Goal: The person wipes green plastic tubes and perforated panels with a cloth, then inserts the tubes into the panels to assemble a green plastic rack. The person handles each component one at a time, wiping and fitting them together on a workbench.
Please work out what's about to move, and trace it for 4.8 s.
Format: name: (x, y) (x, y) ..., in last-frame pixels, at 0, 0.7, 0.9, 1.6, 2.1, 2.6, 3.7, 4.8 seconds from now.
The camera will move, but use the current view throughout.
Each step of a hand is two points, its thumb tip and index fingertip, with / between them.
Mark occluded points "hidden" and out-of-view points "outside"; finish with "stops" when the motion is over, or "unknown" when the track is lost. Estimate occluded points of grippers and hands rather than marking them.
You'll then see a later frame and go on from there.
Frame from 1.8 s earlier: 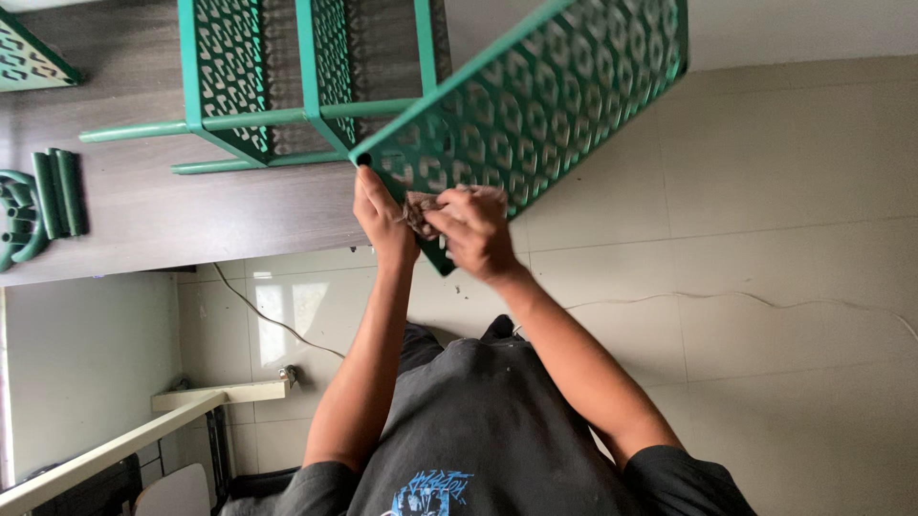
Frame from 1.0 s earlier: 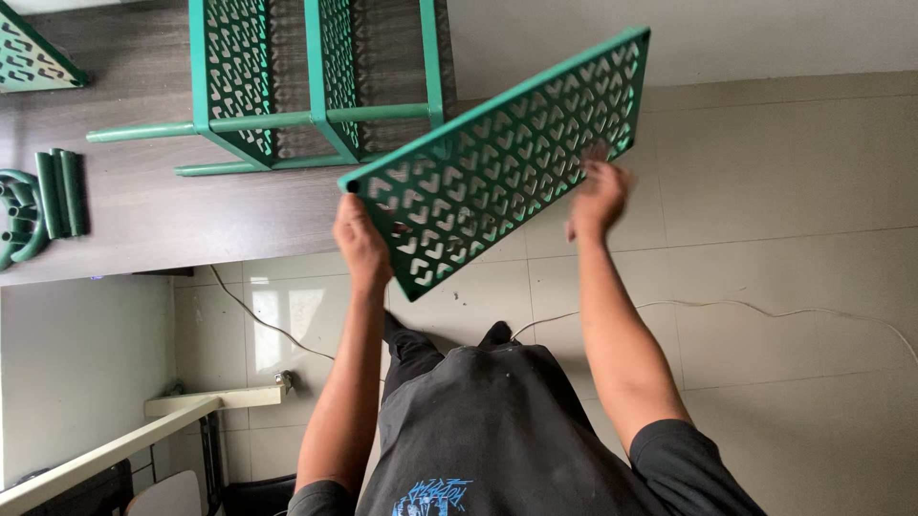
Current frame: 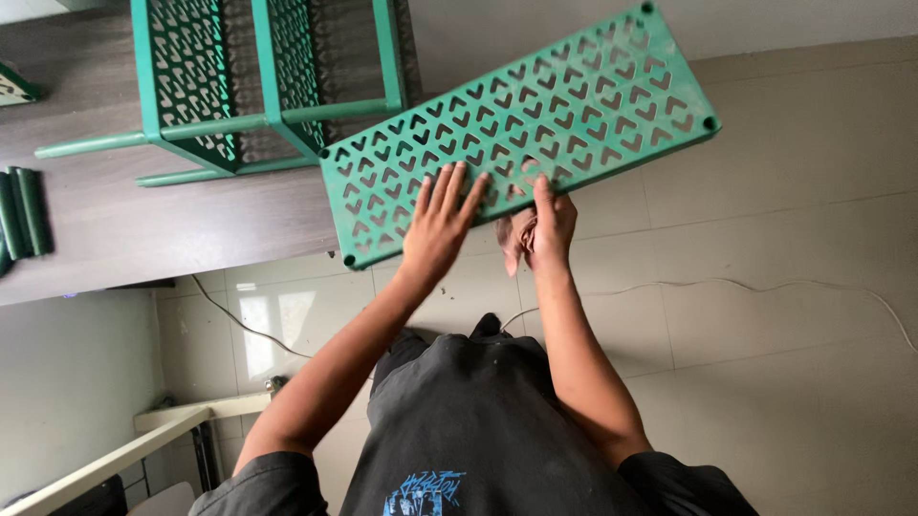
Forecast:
green perforated shelf panel: (516, 140) (467, 192) (463, 174) (474, 196) (448, 205) (453, 211) (437, 215) (450, 183)
pinkish-brown cloth: (515, 235) (616, 112) (605, 186) (531, 248) (498, 185) (549, 150) (590, 111) (606, 185)
left hand: (455, 219)/(479, 173) (424, 237)/(447, 204) (412, 232)/(432, 199) (452, 139)/(426, 138) (444, 151)/(413, 156) (459, 168)/(430, 174) (446, 195)/(417, 192) (429, 174)/(400, 180)
right hand: (549, 180)/(534, 173) (623, 128)/(631, 119) (644, 156)/(622, 152) (548, 206)/(542, 188) (519, 184)/(532, 157) (553, 144)/(548, 143) (599, 142)/(604, 113) (600, 183)/(618, 172)

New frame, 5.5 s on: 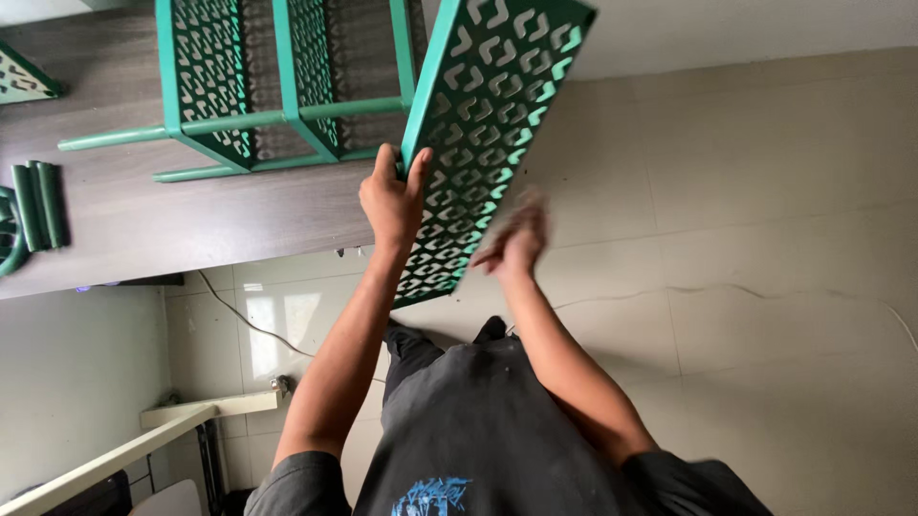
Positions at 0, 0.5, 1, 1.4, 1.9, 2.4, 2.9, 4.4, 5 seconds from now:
green perforated shelf panel: (466, 151) (499, 193) (499, 199) (373, 244) (204, 250) (46, 271) outside outside outside
pinkish-brown cloth: (509, 232) (569, 160) (582, 199) (445, 287) (210, 332) (18, 287) (221, 214) outside outside
left hand: (429, 152)/(401, 173) (457, 201)/(437, 220) (434, 205)/(416, 219) (332, 235)/(314, 241) (254, 343)/(175, 298) (76, 349)/(19, 316) outside outside outside
right hand: (543, 200)/(536, 201) (567, 153)/(570, 143) (601, 168)/(597, 157) (464, 243)/(455, 225) (282, 241)/(291, 237) (138, 218)/(150, 221) (268, 220)/(279, 193) (121, 141)/(115, 113) (242, 151)/(242, 152)

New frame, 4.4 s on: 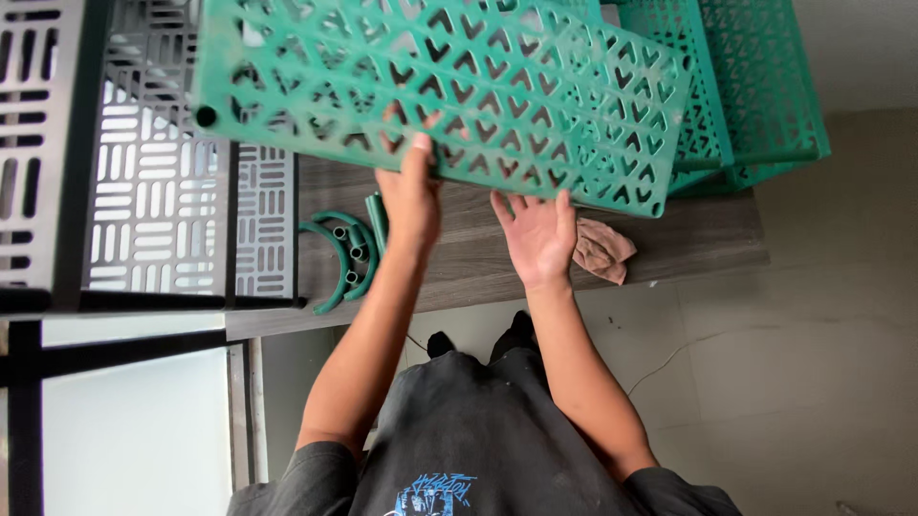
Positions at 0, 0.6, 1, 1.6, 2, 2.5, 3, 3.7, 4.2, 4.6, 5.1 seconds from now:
green perforated shelf panel: (452, 93) (466, 99) (477, 97) (425, 131) (437, 115) (436, 111) (435, 121) (448, 144) (453, 141) (458, 141) (462, 141)
partly assembled green plastic rack: (674, 64) (674, 64) (674, 64) (674, 64) (674, 64) (689, 92) (689, 101) (684, 107) stops
left hand: (421, 139)/(394, 102) (415, 128)/(384, 83) (493, 201)/(466, 161) (436, 209)/(421, 186) (447, 194)/(430, 176) (448, 192)/(429, 172) (449, 193)/(428, 170) (468, 235)/(451, 216) (479, 240)/(459, 219) (484, 242)/(463, 217) (484, 237)/(468, 214)
right hand: (562, 201)/(535, 171) (610, 206)/(583, 204) (559, 205)/(534, 206) (588, 206)/(582, 209) (582, 224)/(592, 216) (590, 200)/(599, 187) (602, 207)/(596, 208) (565, 238)/(574, 225) (575, 226)/(567, 238) stops

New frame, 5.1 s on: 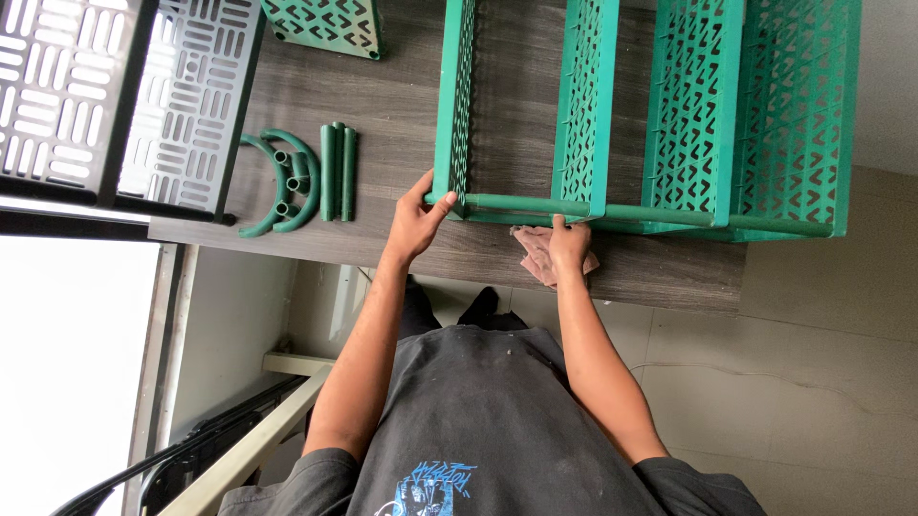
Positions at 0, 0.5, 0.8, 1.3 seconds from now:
pinkish-brown cloth: (549, 255) (545, 269) (547, 277) (547, 277)
right hand: (556, 211)/(546, 219) (546, 234)/(551, 231) (483, 214)/(483, 190) (483, 211)/(483, 197)

